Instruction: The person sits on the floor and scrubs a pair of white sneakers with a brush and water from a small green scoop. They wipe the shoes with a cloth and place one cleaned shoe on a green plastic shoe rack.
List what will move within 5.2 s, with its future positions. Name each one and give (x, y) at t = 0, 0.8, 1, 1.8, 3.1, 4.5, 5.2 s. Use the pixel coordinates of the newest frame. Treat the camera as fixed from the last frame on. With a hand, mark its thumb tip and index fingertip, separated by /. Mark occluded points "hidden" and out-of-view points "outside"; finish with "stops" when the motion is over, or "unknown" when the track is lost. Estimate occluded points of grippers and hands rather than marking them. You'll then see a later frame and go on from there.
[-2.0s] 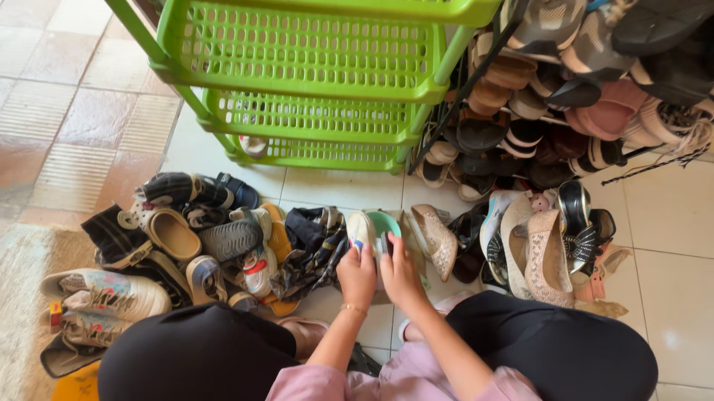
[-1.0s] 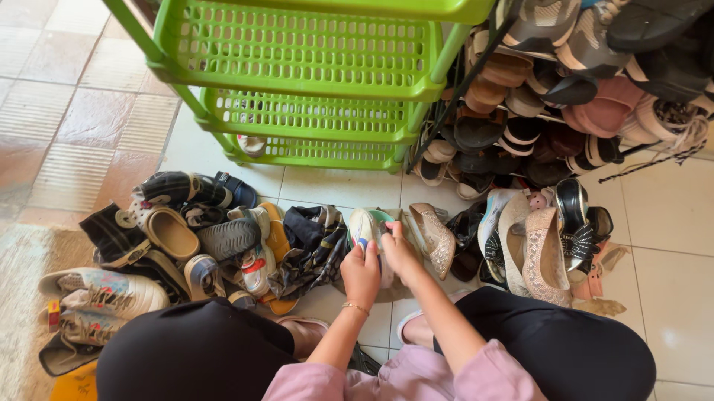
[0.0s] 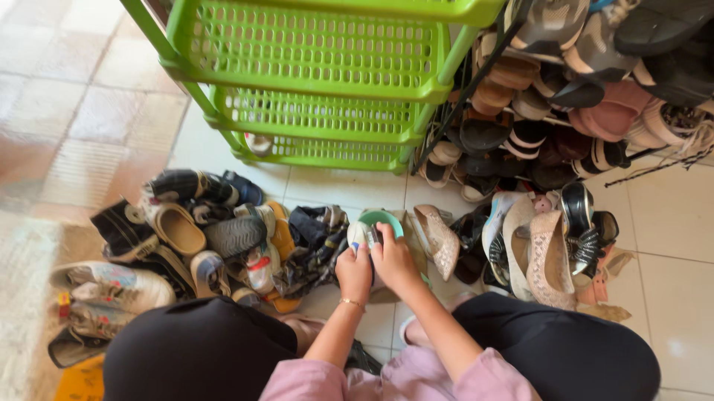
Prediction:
white sneaker with blue heel: (358, 241) (371, 243) (384, 261) (385, 268) (372, 269) (375, 263) (358, 269)
small dark scrub brush: (376, 235) (385, 253) (399, 225) (408, 205) (383, 245) (379, 204) (381, 239)
left hand: (361, 246)/(363, 255) (367, 251)/(375, 254) (383, 264)/(388, 270) (366, 260)/(351, 247) (364, 244)/(377, 233) (371, 239)/(373, 222) (348, 259)/(366, 239)
right hand: (375, 247)/(379, 225) (387, 263)/(390, 242) (400, 231)/(408, 213) (396, 216)/(409, 195) (381, 261)/(385, 236) (380, 212)/(384, 197) (383, 249)/(385, 233)

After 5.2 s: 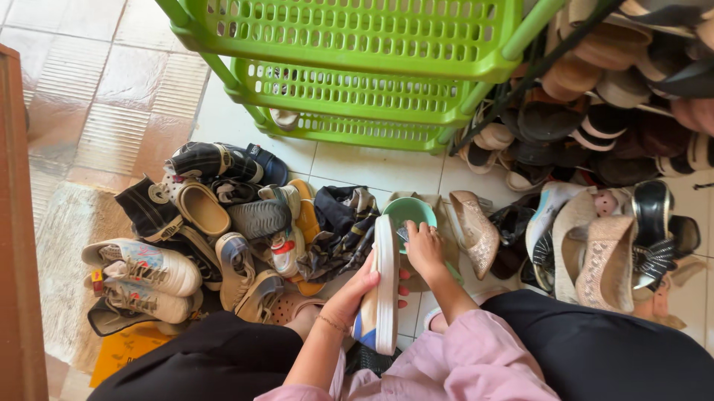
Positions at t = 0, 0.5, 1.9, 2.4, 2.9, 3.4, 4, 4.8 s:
white sneaker with blue heel: (382, 285) (380, 275) (401, 263) (401, 269) (406, 277) (413, 284) (404, 274) (387, 267)
small dark scrub brush: (406, 234) (408, 237) (419, 240) (417, 251) (419, 232) (416, 240) (420, 246) (440, 250)
left hand: (371, 278)/(391, 247) (385, 280)/(376, 231) (413, 280)/(390, 237) (416, 287)/(396, 250) (419, 301)/(398, 251) (418, 308)/(405, 254) (414, 300)/(398, 248) (404, 289)/(413, 238)
right hand: (407, 245)/(410, 227) (412, 248)/(413, 229) (422, 250)/(424, 227) (419, 264)/(423, 241) (425, 238)/(424, 223) (424, 242)/(417, 230) (422, 257)/(425, 235) (434, 271)/(443, 232)

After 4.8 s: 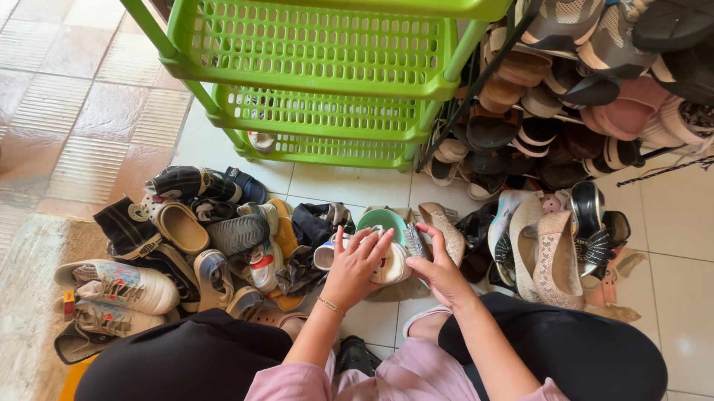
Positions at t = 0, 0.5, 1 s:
small dark scrub brush: (415, 242) (395, 258) (395, 242)
left hand: (385, 280)/(390, 230) (384, 271)/(370, 224) (389, 288)/(376, 241)
right hand: (410, 260)/(418, 227) (389, 272)/(399, 242) (395, 255)/(402, 233)

